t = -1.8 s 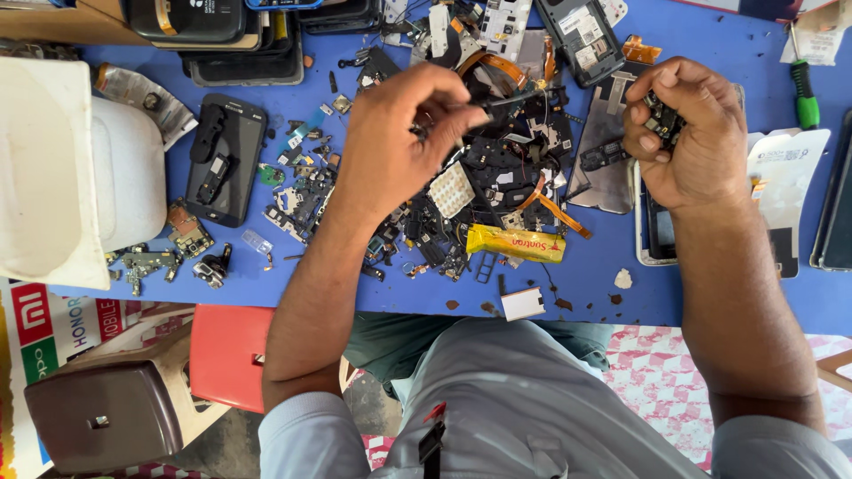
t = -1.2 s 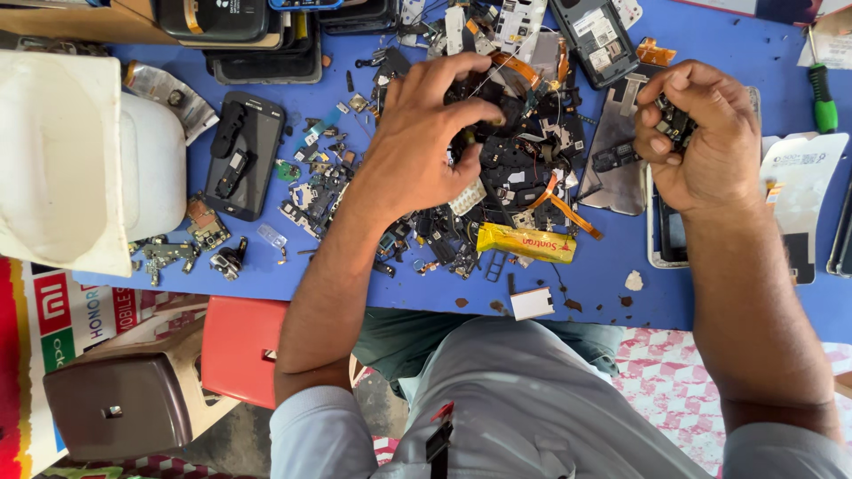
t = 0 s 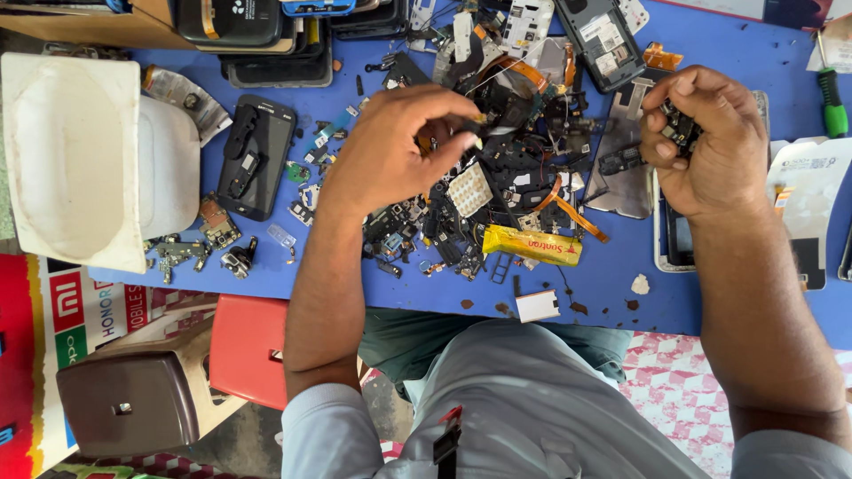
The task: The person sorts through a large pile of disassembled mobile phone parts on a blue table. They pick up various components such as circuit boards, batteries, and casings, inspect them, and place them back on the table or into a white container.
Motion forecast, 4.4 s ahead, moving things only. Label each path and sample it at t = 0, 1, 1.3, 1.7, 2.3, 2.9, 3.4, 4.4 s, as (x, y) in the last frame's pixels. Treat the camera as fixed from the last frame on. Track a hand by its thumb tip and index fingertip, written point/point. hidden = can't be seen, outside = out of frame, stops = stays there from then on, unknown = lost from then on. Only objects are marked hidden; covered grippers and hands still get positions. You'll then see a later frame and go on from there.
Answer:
bunch of small circuit boards: (680, 128) (681, 127) (663, 135) (632, 130) (645, 125) (643, 129) (640, 133) (660, 122)
narrow dark circuit board: hidden (566, 100) (560, 89) (591, 115) (587, 102) (580, 117) (595, 121) (551, 90)
left hand: (471, 138)/(476, 118) (552, 107)/(543, 100) (544, 107)/(544, 98) (578, 139)/(573, 122) (568, 122)/(562, 120) (584, 138)/(564, 140) (583, 138)/(565, 109) (550, 91)/(548, 89)
right hand: (684, 86)/(674, 101) (689, 83)/(682, 98) (663, 90)/(662, 99) (603, 128)/(606, 126) (618, 120)/(615, 120) (596, 129)/(608, 126) (588, 139)/(599, 135) (610, 117)/(614, 114)

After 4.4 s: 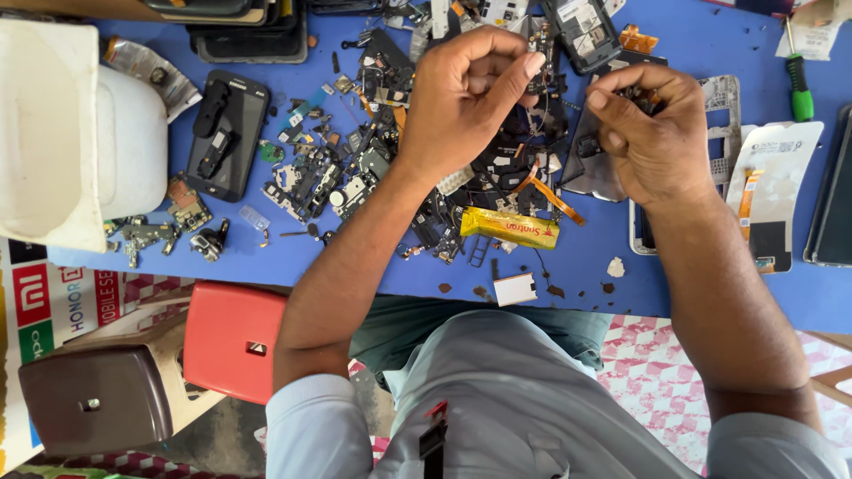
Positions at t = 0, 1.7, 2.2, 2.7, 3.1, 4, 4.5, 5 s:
bunch of small circuit boards: (644, 101) hidden hidden hidden (631, 102) (620, 106) (636, 107) (646, 84)
narrow dark circuit board: (538, 64) (266, 163) (85, 237) (91, 243) (97, 248) (97, 248) (102, 241) (133, 239)
left hand: (537, 66)/(535, 64) (277, 187)/(248, 165) (76, 237)/(81, 232) (119, 245)/(98, 249) (227, 234)/(171, 235) (193, 238)/(158, 215) (121, 257)/(85, 240) (387, 183)/(368, 157)

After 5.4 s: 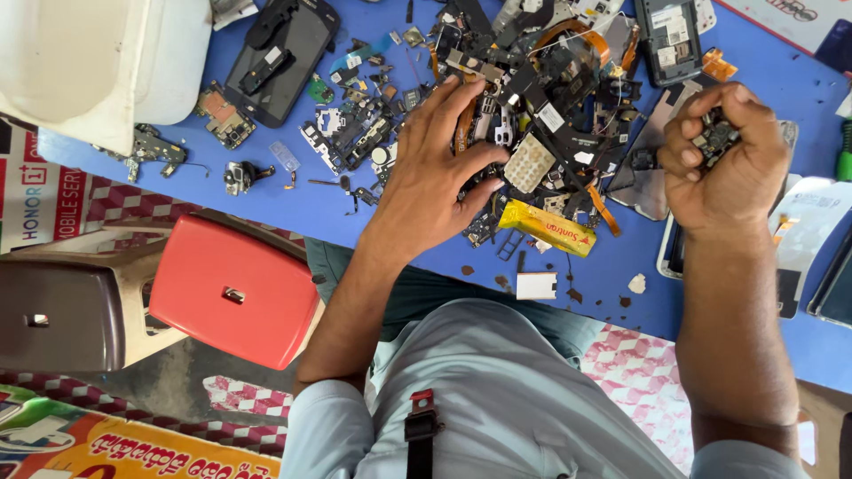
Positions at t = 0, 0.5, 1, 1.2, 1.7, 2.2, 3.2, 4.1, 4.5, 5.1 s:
bunch of small circuit boards: (715, 138) (712, 141) (719, 154) (718, 154) (710, 158) (704, 145) (711, 144) (674, 156) (696, 151) (714, 146)
teal circuit board: hidden hidden hidden hidden (668, 114) (658, 138) (670, 124) (628, 150) (647, 132) (669, 117)
wide curved orange flex cable: (578, 31) (578, 31) (578, 31) hidden hidden hidden (631, 115) hidden hidden hidden
left hand: (494, 187)/(497, 161) (564, 140)/(563, 84) (570, 153)/(555, 124) (603, 102)/(620, 72) (652, 105)/(654, 83) (670, 123)/(676, 95) (662, 141)/(672, 83) (637, 134)/(646, 119) (641, 131)/(645, 116) (650, 135)/(648, 123)
right hand: (738, 100)/(711, 125) (732, 106)/(709, 129) (738, 115)/(717, 135) (736, 115)/(718, 133) (727, 112)/(712, 131) (677, 135)/(675, 135) (671, 133)/(676, 134) (624, 153)/(630, 150) (649, 138)/(658, 139) (682, 129)/(686, 133)

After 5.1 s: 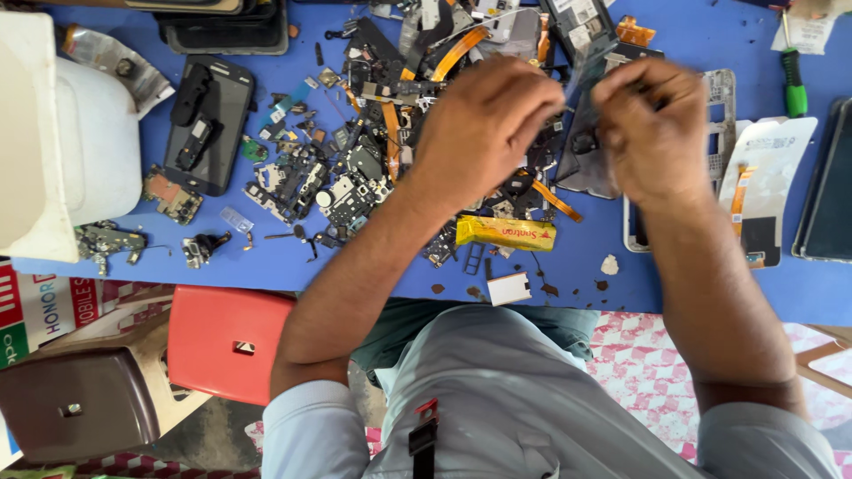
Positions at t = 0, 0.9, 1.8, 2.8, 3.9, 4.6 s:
bunch of small circuit boards: (644, 98) (616, 115) (655, 102) (703, 83) (680, 106) (706, 96)
teal circuit board: (575, 88) (556, 114) hidden hidden hidden hidden
left hand: (564, 109)/(555, 100) (559, 136)/(555, 94) (30, 251)/(18, 250) (565, 139)/(569, 123) (563, 213)/(559, 211) (616, 64)/(625, 74)
right hand: (609, 87)/(612, 91) (581, 126)/(588, 126) (674, 68)/(654, 104) (723, 44)/(699, 71) (718, 58)/(687, 100) (752, 48)/(715, 87)

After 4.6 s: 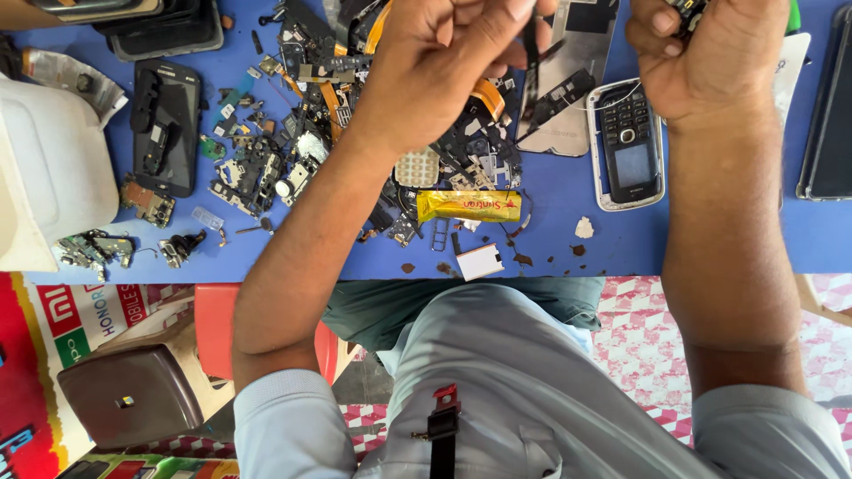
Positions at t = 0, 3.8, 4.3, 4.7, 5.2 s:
bunch of small circuit boards: (688, 12) outside outside (682, 0) (669, 2)
wide curved orange flex cable: (487, 96) (487, 96) (487, 96) (464, 104) (395, 83)
black plastic phone frame piece: (531, 64) (164, 148) stops
left hand: (523, 1)/(543, 11) (481, 51)/(486, 33) (473, 97)/(453, 8) (449, 123)/(430, 97) (395, 70)/(354, 52)
right hand: outside outside outside outside outside/(662, 1)

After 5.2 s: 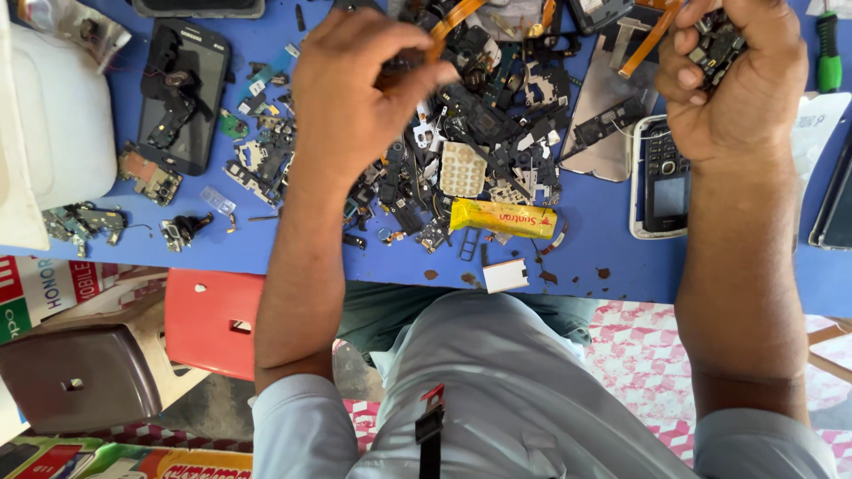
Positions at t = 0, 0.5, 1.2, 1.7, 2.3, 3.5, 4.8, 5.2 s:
bunch of small circuit boards: (716, 47) (733, 40) (755, 41) (752, 40) (739, 50) (688, 76) (622, 99) (610, 109)
wide curved orange flex cable: (442, 75) (377, 44) stops
left hand: (453, 63)/(415, 37) (544, 68)/(561, 66) outside outside (570, 198)/(605, 121) (521, 158)/(526, 125) (541, 145)/(549, 102) (546, 140)/(555, 110)
right hand: (739, 1)/(711, 45) outside/(729, 24) outside/(749, 12) outside/(744, 11) (762, 8)/(738, 39) (711, 38)/(677, 68) (584, 102)/(587, 113) (554, 126)/(569, 121)

